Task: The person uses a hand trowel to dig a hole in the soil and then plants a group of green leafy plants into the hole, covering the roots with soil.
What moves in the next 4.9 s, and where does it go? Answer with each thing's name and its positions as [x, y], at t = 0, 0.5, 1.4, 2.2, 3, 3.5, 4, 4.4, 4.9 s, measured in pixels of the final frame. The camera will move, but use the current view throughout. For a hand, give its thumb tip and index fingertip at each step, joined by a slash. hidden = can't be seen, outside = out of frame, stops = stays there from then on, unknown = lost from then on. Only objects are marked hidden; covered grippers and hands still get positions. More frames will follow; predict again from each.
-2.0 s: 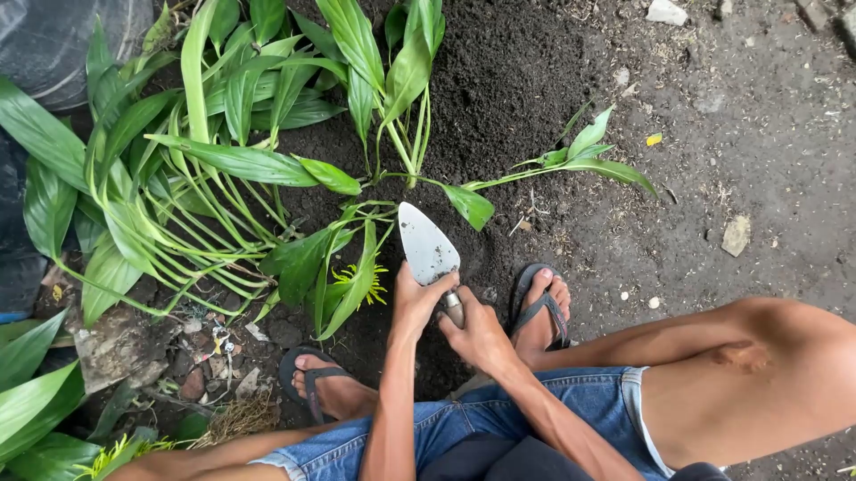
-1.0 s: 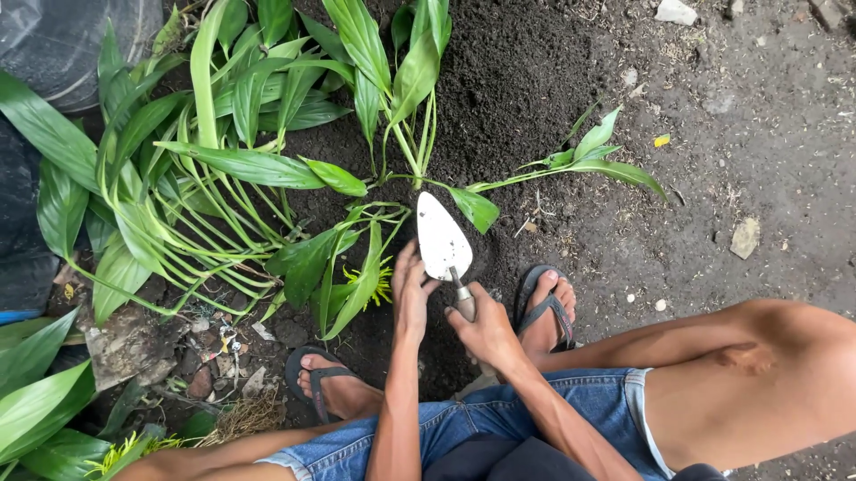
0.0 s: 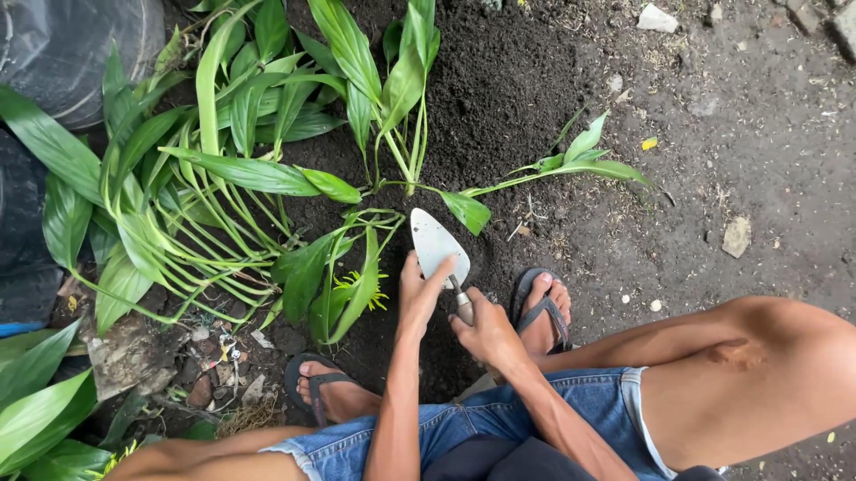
metal hand trowel: [444, 261] [438, 262] [446, 252] [445, 254] [484, 282] [435, 264] [416, 275] [419, 267] [431, 301]
left hand: [456, 258]/[433, 249] [451, 264]/[422, 252] [434, 252]/[438, 257] [445, 274]/[433, 255] [402, 270]/[407, 260] [387, 309]/[362, 311] [376, 306]/[367, 295] [380, 313]/[374, 316] [365, 300]/[360, 300]
right hand: [455, 315]/[464, 310] [446, 320]/[456, 317] [447, 308]/[456, 302] [452, 318]/[457, 312] [497, 335]/[505, 309] [491, 280]/[471, 266] [468, 271]/[453, 270] [473, 274]/[452, 270] [478, 313]/[464, 307]

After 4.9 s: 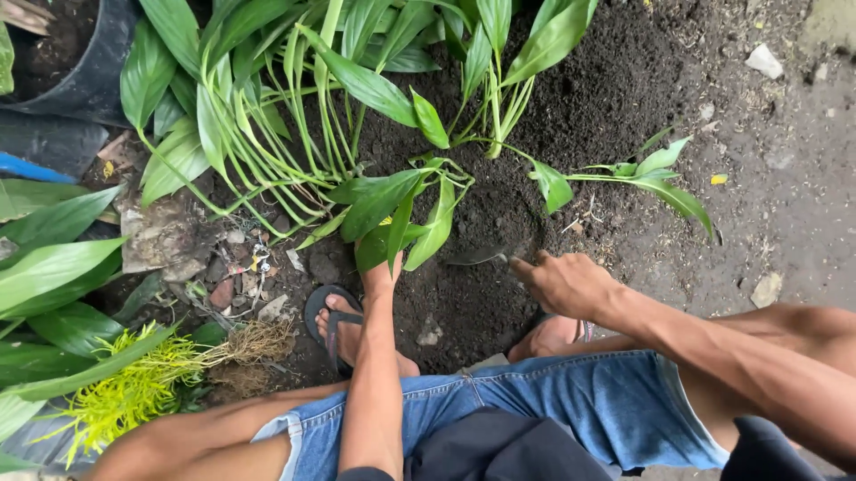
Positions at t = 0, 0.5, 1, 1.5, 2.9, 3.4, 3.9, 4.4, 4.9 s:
metal hand trowel: [487, 258] [454, 277] [492, 237] [484, 223] hidden [505, 210] [443, 277] [462, 270] [501, 232]
left hand: [420, 239]/[414, 238] [405, 241]/[400, 224] [429, 272]/[424, 272] [404, 251]/[406, 232] [409, 267]/[394, 246] [445, 243]/[419, 217] [443, 242]/[424, 220] [436, 239]/[423, 220] [427, 247]/[420, 232]
right hand: [535, 281]/[517, 273] [512, 353]/[479, 284] [535, 269]/[527, 268] [513, 259]/[504, 247] [478, 226]/[488, 224] [531, 249]/[539, 236] [483, 283]/[476, 267] [498, 262]/[496, 257] [536, 243]/[543, 235]

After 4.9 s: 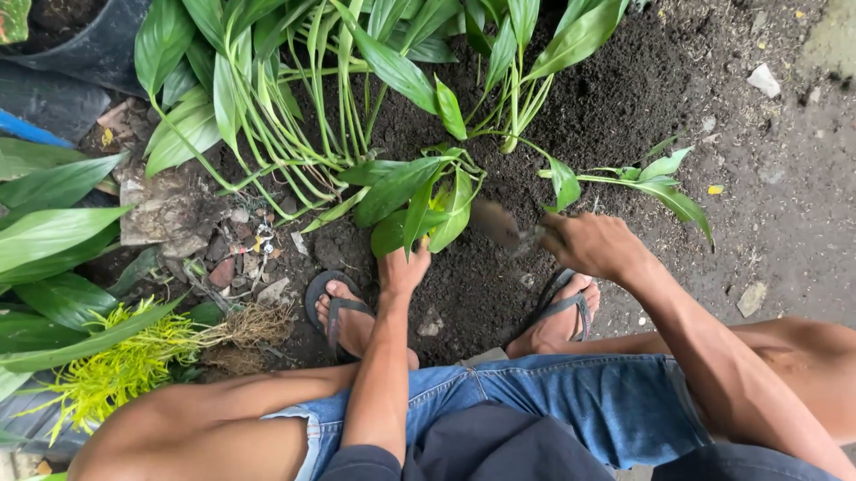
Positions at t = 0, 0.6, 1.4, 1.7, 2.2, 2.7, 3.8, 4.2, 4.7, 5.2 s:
metal hand trowel: [506, 230] [489, 234] [490, 228] [490, 227] [492, 223] [464, 251] [493, 218] stops
small yellow-green plant sprig: [436, 207] [436, 207] hidden hidden [393, 185] [356, 149] [358, 174] [413, 147] [445, 215] [455, 213]
left hand: [432, 240]/[426, 225] [421, 246]/[420, 227] [426, 229]/[424, 211] [423, 228]/[421, 211] [418, 213]/[418, 196] [407, 195]/[409, 180] [409, 225]/[402, 223] [433, 191]/[448, 182] [429, 197]/[451, 183] [433, 198]/[451, 184]
right hand: [540, 242]/[546, 235] [515, 249]/[520, 249] [514, 242]/[519, 240] [515, 238]/[519, 236] [518, 234]/[520, 230] [491, 256]/[492, 246] [518, 239]/[526, 224] [476, 227]/[480, 226] [457, 242]/[463, 243] [465, 228]/[464, 227]

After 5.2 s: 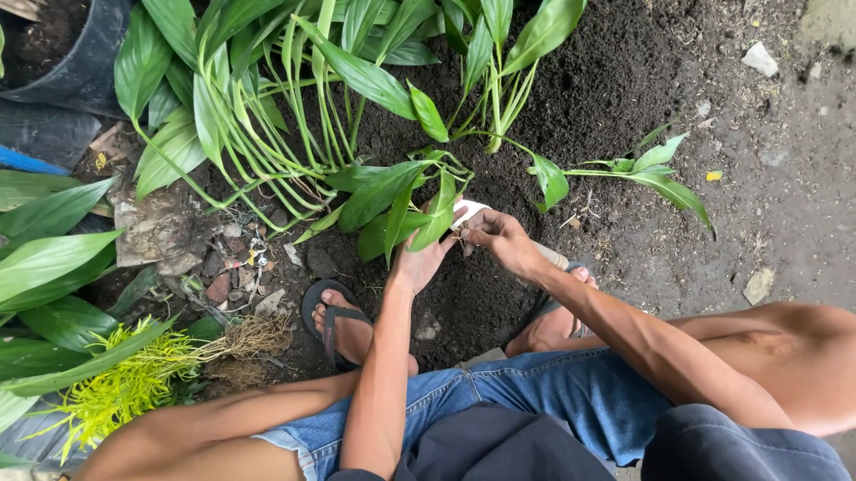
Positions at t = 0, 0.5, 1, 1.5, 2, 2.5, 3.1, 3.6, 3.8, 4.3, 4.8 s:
small yellow-green plant sprig: [441, 227] [435, 220] [419, 209] [451, 228] [117, 327] [115, 410] [171, 361] [149, 352] stops
left hand: [427, 206]/[445, 191] [429, 207]/[448, 191] [433, 219]/[456, 215] [474, 234]/[477, 214] [130, 479]/[124, 445] [143, 419]/[141, 401] [207, 358]/[204, 357] [238, 274]/[256, 256] [293, 203]/[317, 185] [533, 291]/[504, 278] [459, 241]/[437, 248]
right hand: [461, 234]/[460, 232] [494, 210]/[490, 213] [481, 242]/[482, 248] [471, 255]/[467, 258] [227, 394]/[227, 390] [166, 389]/[155, 384] [238, 339]/[234, 329] [222, 295]/[220, 292] [268, 220]/[266, 218] [526, 258]/[530, 246] [508, 260]/[514, 230]

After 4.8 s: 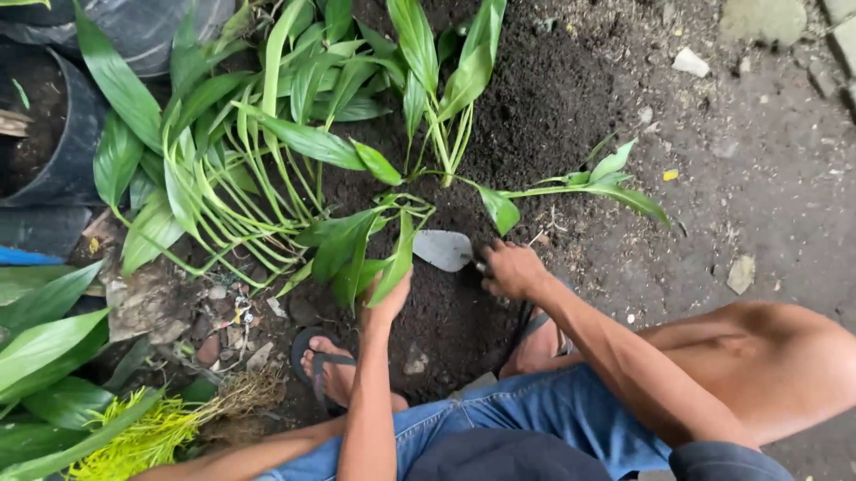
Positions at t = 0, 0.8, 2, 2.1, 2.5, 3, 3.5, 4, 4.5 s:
metal hand trowel: [456, 254] [481, 268] [483, 235] [498, 211] [493, 208] [515, 237] [509, 241] [483, 253] [482, 248]
broad-leaved green plant: [362, 247] [437, 209] [372, 246] [372, 246] [351, 221] [365, 250] stops
left hand: [428, 277]/[412, 285] [435, 206]/[398, 200] [415, 251]/[401, 226] [429, 248]/[404, 221] [434, 209]/[412, 203] [427, 234]/[400, 217] [421, 244]/[397, 229] [399, 245]/[389, 232] [418, 240]/[402, 228]
right hand: [485, 287]/[488, 257] [478, 294]/[483, 270] [504, 279]/[513, 265] [513, 256]/[526, 243] [513, 260]/[523, 244] [532, 286]/[541, 272] [518, 297]/[532, 294] [497, 305]/[507, 297] [501, 292]/[511, 281]

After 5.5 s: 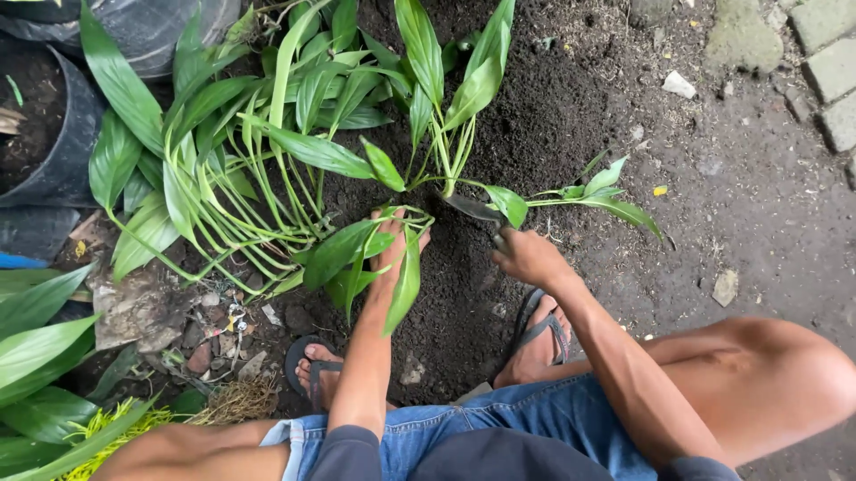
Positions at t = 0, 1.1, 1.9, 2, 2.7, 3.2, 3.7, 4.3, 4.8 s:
metal hand trowel: [481, 212] [482, 237] [484, 234] [482, 238] [492, 231] [476, 229] [469, 261] [487, 235] [463, 254]
left hand: [426, 234]/[408, 216] [433, 247]/[405, 228] [437, 258]/[436, 257] [424, 254]/[417, 249] [401, 240]/[389, 235] [446, 251]/[436, 237] [433, 272]/[429, 263] [452, 253]/[437, 231] [406, 235]/[392, 228]
right hand: [487, 260]/[498, 247] [499, 276]/[506, 270] [505, 274]/[513, 266] [506, 280]/[512, 272] [512, 273]/[524, 261] [509, 268]/[515, 263] [506, 293]/[507, 287] [519, 266]/[522, 263] [497, 291]/[499, 277]

